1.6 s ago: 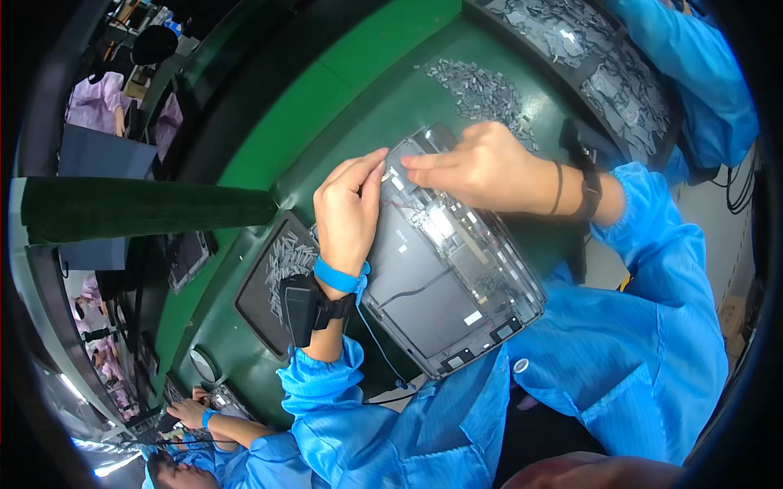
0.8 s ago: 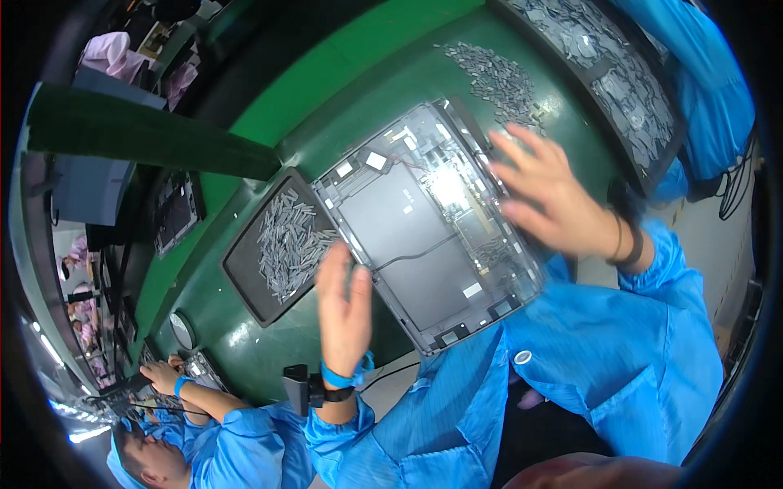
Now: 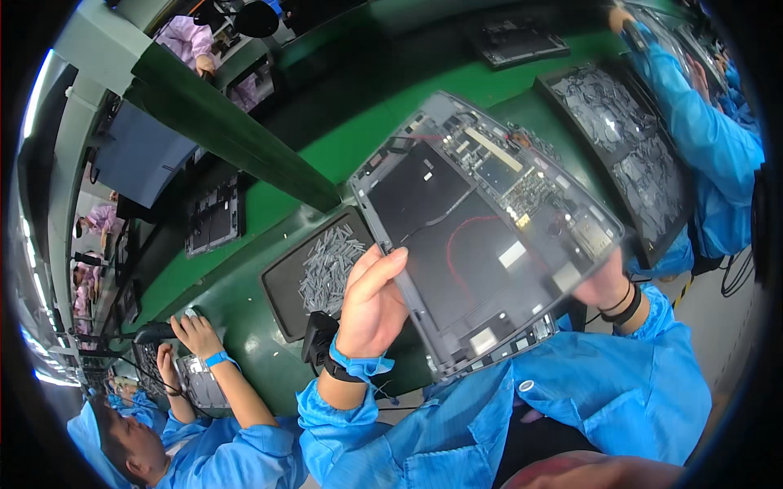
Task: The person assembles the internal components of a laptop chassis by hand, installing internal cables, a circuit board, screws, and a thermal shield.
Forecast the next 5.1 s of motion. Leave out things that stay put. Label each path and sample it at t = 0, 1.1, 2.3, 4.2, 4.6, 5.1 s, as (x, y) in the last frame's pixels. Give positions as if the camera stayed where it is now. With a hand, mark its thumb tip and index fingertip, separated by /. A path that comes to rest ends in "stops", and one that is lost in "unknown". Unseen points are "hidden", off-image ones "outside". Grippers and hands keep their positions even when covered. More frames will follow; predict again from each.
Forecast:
open gray laptop chassis: (477, 232) (311, 144) stops
open gray laptop chassis: (520, 45) (520, 45) (489, 73) (460, 275) stops
left hand: (394, 256)/(407, 232) (365, 267)/(373, 247) (447, 199)/(464, 189) (350, 290)/(348, 282) (348, 286)/(344, 280) (335, 272)/(336, 250)
right hand: (605, 204)/(543, 191) (431, 57)/(435, 60) (561, 77)/(576, 55) (543, 193)/(544, 187) (532, 197)/(536, 194) (516, 171)/(513, 165)

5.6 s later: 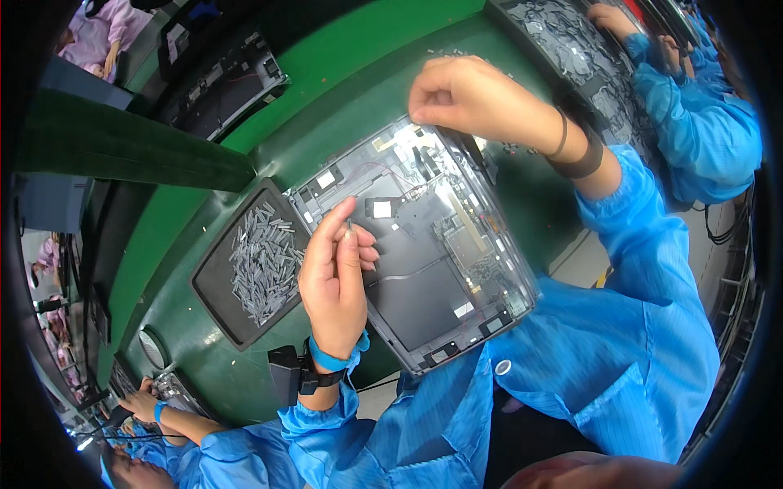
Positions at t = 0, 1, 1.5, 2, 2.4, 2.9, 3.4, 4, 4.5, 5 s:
small gray strip: (349, 224) (348, 225) (350, 224) (347, 223) (366, 216) hidden hidden hidden hidden hidden
left hand: (348, 235)/(349, 203) (353, 235)/(343, 204) (354, 235)/(345, 204) (353, 234)/(341, 199) (359, 228)/(329, 185) (352, 137)/(355, 117) (389, 133)/(387, 125) (379, 136)/(378, 127) (383, 136)/(379, 130) (408, 230)/(389, 200)
right hand: (421, 115)/(425, 110) (422, 126)/(414, 110) (432, 127)/(418, 111) (430, 118)/(414, 112) (423, 133)/(416, 117) (414, 121)/(419, 111) (424, 118)/(428, 115) (413, 123)/(414, 117) stops

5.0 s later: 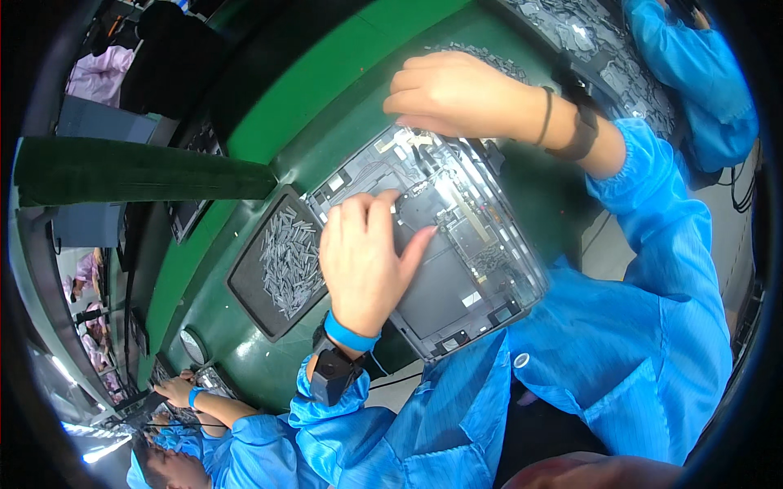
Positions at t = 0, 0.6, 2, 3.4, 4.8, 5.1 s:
open gray laptop chassis: (428, 242) (428, 242) (428, 242) (312, 74) (265, 89) (265, 89)
flat gray shield plate: (420, 211) (413, 173) hidden hidden hidden hidden
left hand: (414, 227)/(391, 200) (407, 158)/(407, 150) (337, 165)/(327, 140) (332, 159)/(338, 138) (326, 221)/(336, 200) (342, 148)/(346, 123)
right hand: (411, 122)/(412, 112) (460, 185)/(440, 181) (455, 173)/(427, 144) (406, 44)/(388, 33) outside outside

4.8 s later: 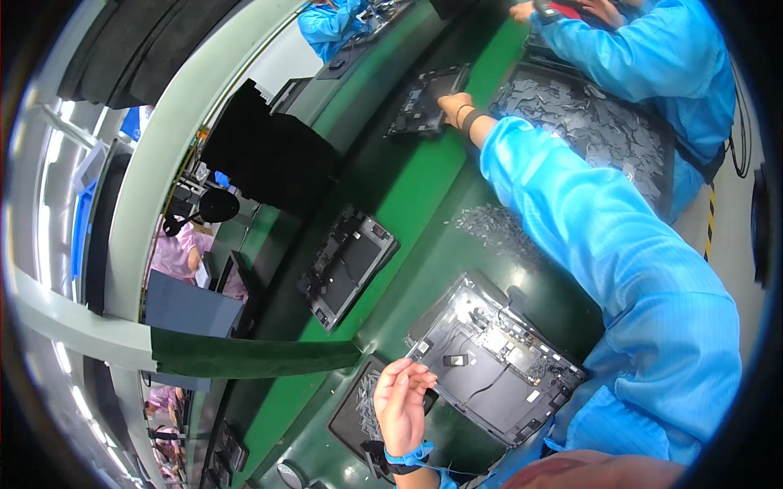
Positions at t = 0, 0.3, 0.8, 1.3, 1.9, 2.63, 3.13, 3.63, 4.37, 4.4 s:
open gray laptop chassis: (428, 100) (407, 139) (425, 300) (480, 378) (482, 370) (488, 366) stops
flat gray shield plate: hidden hidden hidden (435, 352) hidden hidden (464, 355) stops
small gray strip: hidden hidden hidden hidden hidden hidden hidden (362, 407) (428, 371) (427, 371)
left hand: (401, 375)/(406, 359) (402, 325)/(401, 304) (371, 359)/(368, 342) (413, 343)/(424, 324) (400, 347)/(399, 336) (384, 424)/(382, 418) (403, 400)/(400, 399) (362, 410)/(360, 404) (423, 375)/(424, 363) (423, 375)/(423, 363)
right hand: (443, 102)/(447, 102) (421, 143)/(419, 139) (520, 391)/(502, 380) (492, 348)/(470, 346) (510, 352)/(492, 346) (520, 249)/(518, 246) (510, 239)/(501, 235) (485, 244)/(480, 240) (449, 295)/(448, 290) (449, 295)/(448, 289)

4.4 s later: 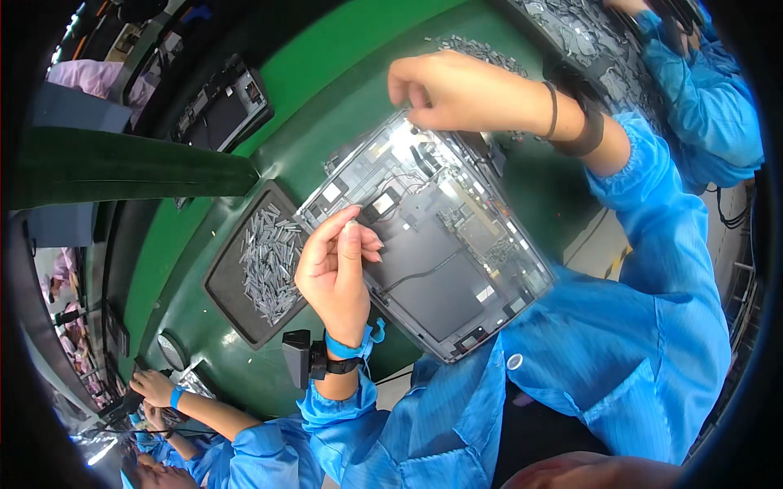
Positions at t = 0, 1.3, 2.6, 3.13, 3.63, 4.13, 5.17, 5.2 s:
flat gray shield plate: (422, 205) (422, 205) (427, 202) (423, 193) (400, 140) (403, 129) hidden hidden
left hand: (349, 225)/(352, 207) (368, 137)/(366, 127) (417, 218)/(398, 190) (404, 187)/(394, 174) (368, 150)/(367, 131) (379, 139)/(376, 127) (378, 141)/(381, 126) (374, 144)/(376, 128)
right hand: (417, 119)/(415, 112) (406, 130)/(413, 118) (444, 122)/(439, 111) (465, 193)/(445, 188) (449, 158)/(436, 143) (441, 158)/(434, 144) (450, 174)/(428, 151) (449, 174)/(423, 151)

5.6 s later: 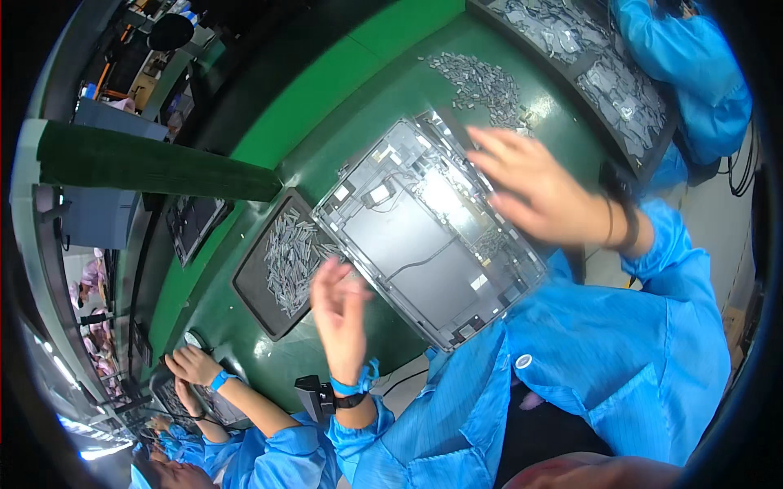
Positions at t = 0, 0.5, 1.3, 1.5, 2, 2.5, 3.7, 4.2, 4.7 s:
open gray laptop chassis: (426, 235) (425, 236) (381, 182) (350, 87) (333, 57) (327, 55) (327, 55) (327, 55) hidden
open gray laptop chassis: hidden hidden (493, 287) (493, 287) (446, 227) (440, 236) (432, 242) stops
left hand: (351, 277)/(329, 254) (389, 287)/(383, 264) (332, 232)/(327, 198) (324, 142)/(322, 123) (359, 174)/(355, 153) (369, 184)/(365, 175) (300, 283)/(298, 276) (320, 254)/(315, 252) (317, 251)/(313, 252)
right hand: (498, 195)/(474, 153) (488, 222)/(474, 179) (553, 149)/(503, 94) (443, 67)/(416, 55) (352, 12)/(351, 19) (484, 148)/(459, 127) (508, 150)/(508, 143) (506, 141)/(504, 138) (450, 125)/(448, 117)

